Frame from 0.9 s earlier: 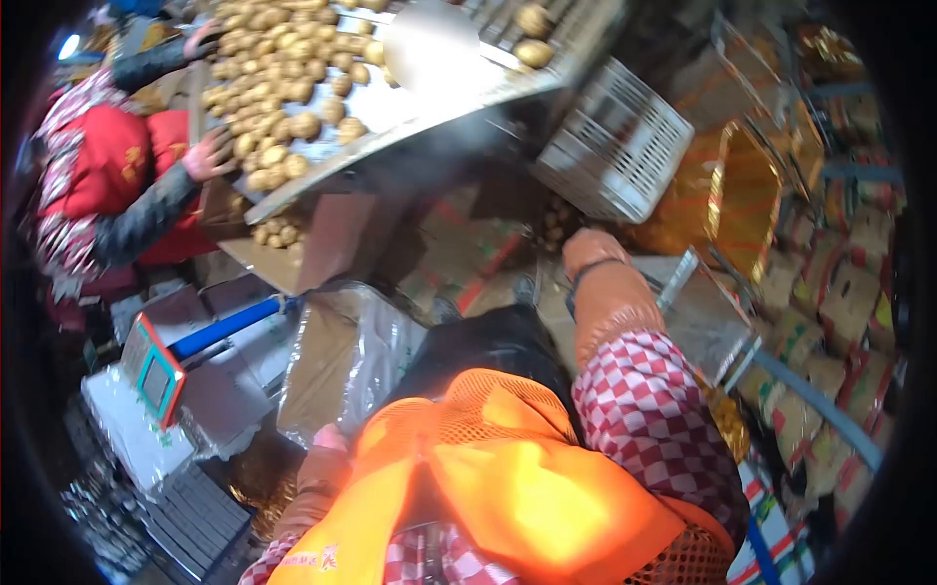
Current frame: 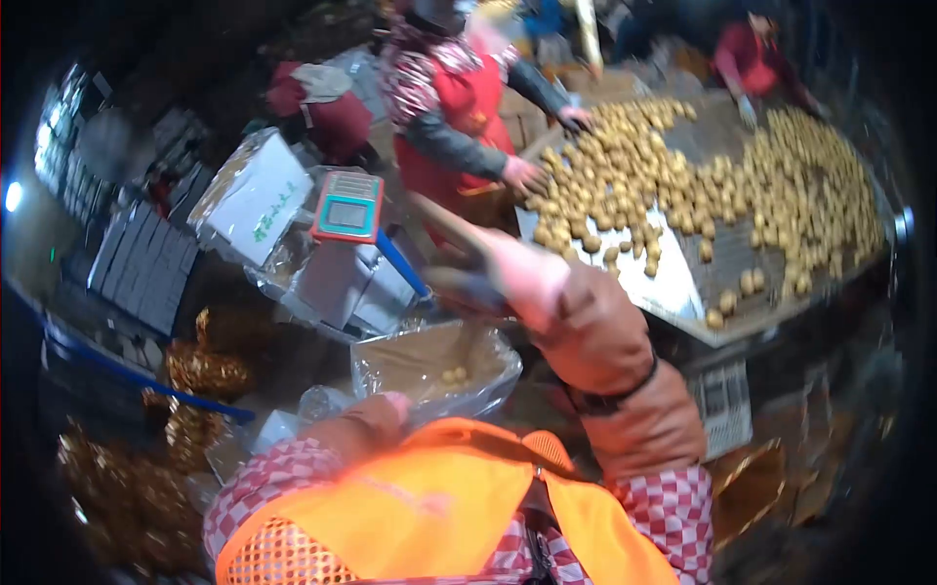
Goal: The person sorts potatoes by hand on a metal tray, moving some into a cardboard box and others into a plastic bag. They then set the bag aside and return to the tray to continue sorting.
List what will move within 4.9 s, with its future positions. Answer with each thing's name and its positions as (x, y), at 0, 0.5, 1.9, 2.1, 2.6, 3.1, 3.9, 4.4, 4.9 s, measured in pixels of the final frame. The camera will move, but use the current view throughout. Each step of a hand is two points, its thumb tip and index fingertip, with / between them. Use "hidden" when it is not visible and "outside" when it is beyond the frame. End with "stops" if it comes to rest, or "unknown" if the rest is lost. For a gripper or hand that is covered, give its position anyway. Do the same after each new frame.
plastic-lined cardboard box: (435, 374) (442, 370) (671, 386) (670, 395) (728, 393) (733, 401) (758, 433) stops
left hand: (407, 418)/(403, 412) (405, 416)/(406, 413) (637, 444)/(646, 434) (648, 460)/(656, 452) (652, 371)/(664, 344) (553, 290)/(559, 272) (569, 263)/(577, 248) (613, 228)/(614, 203) (582, 246)/(591, 229)
right hand: (451, 289)/(437, 227) (600, 436)/(595, 437) (691, 470)/(685, 444) (695, 466)/(695, 453) (771, 434)/(767, 429) (760, 411)/(770, 416) (643, 295)/(652, 291) (690, 285)/(693, 277) (772, 298)/(774, 297)

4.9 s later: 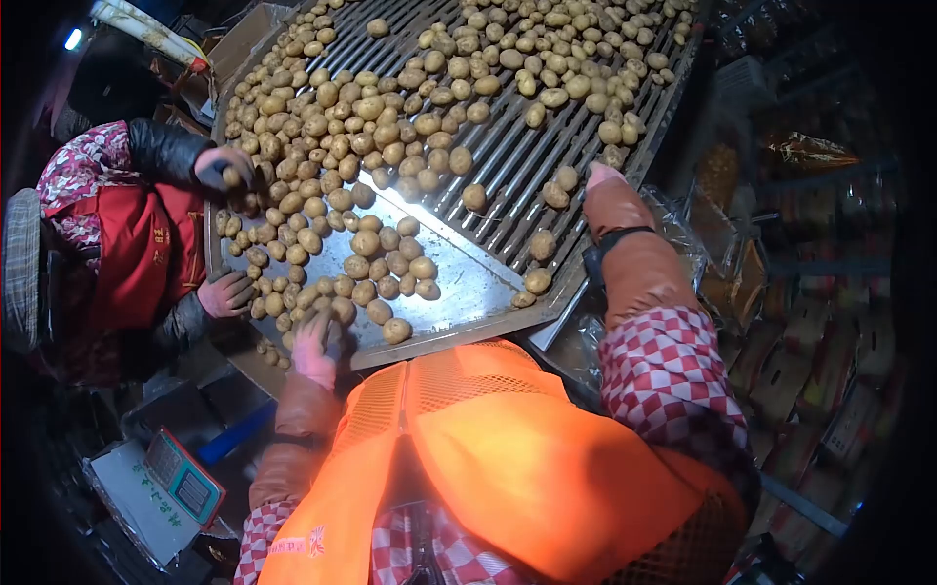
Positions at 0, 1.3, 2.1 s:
left hand: (339, 337)/(330, 309) (330, 351)/(312, 323) (311, 361)/(299, 338)
right hand: (598, 181)/(597, 171) (389, 151)/(397, 132) (386, 274)/(357, 252)

